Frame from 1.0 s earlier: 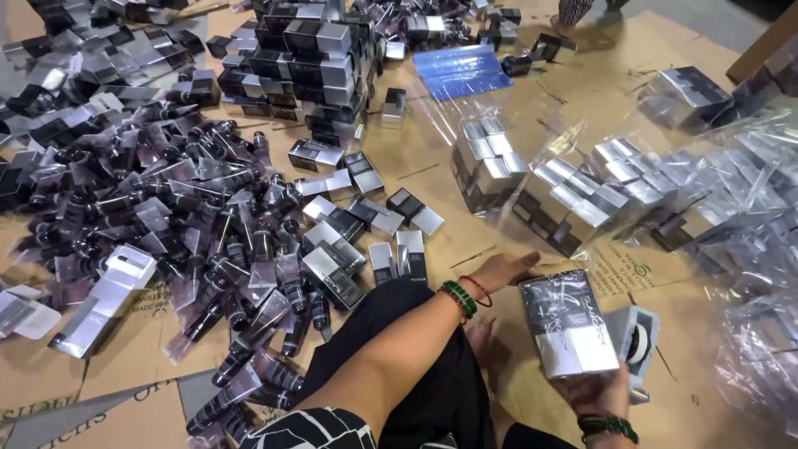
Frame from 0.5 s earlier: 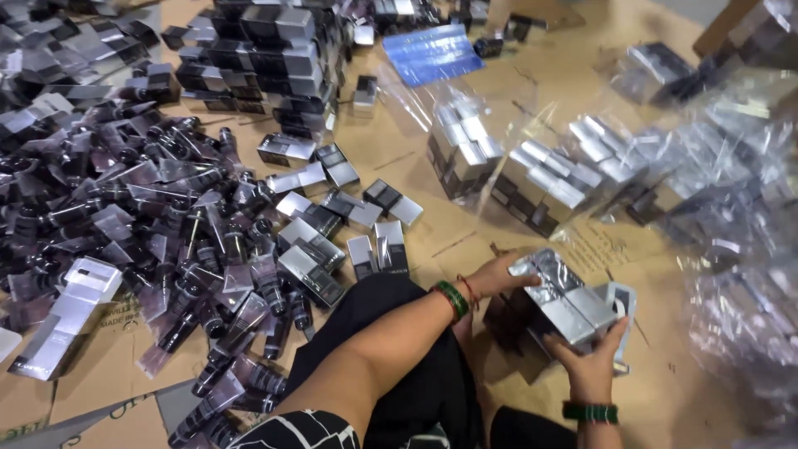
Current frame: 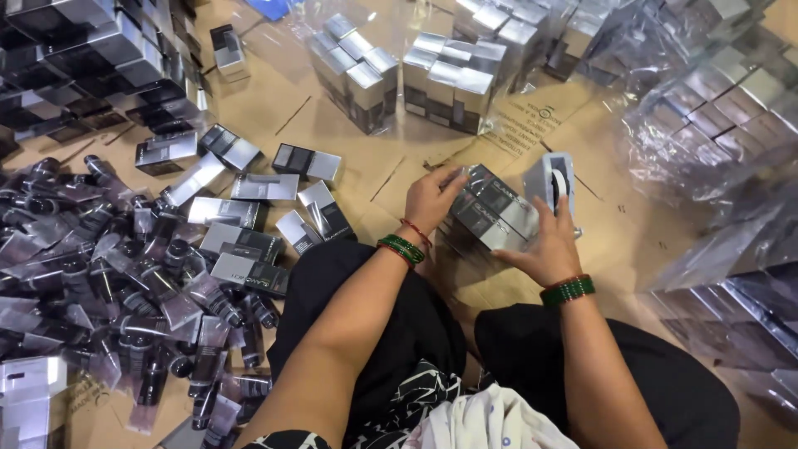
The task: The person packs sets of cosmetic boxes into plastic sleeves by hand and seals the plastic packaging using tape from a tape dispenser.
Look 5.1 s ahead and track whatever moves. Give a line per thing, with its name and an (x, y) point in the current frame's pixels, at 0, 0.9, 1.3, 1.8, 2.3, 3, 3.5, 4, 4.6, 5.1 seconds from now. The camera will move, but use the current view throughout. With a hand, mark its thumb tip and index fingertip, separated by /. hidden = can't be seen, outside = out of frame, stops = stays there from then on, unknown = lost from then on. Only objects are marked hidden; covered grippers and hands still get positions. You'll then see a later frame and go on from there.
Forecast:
plastic-wrapped bundle of black and silver boxes: (489, 218) (489, 220) (487, 224) (486, 202) (502, 192) (499, 197) (495, 198) (488, 208) (487, 217) (487, 207)
left hand: (465, 182)/(460, 171) (479, 186)/(479, 177) (485, 193)/(483, 173) (492, 253)/(478, 175) (523, 234)/(492, 161) (523, 235)/(488, 166) (518, 234)/(483, 161) (492, 206)/(453, 143) (479, 204)/(476, 152) (472, 187)/(468, 149)
right hand: (498, 260)/(537, 200) (476, 268)/(513, 211) (508, 261)/(509, 213) (520, 231)/(524, 194) (572, 205)/(592, 200) (586, 237)/(591, 246) (580, 253)/(588, 252) (502, 168)/(503, 169) (482, 175)/(488, 184) (523, 251)/(541, 255)

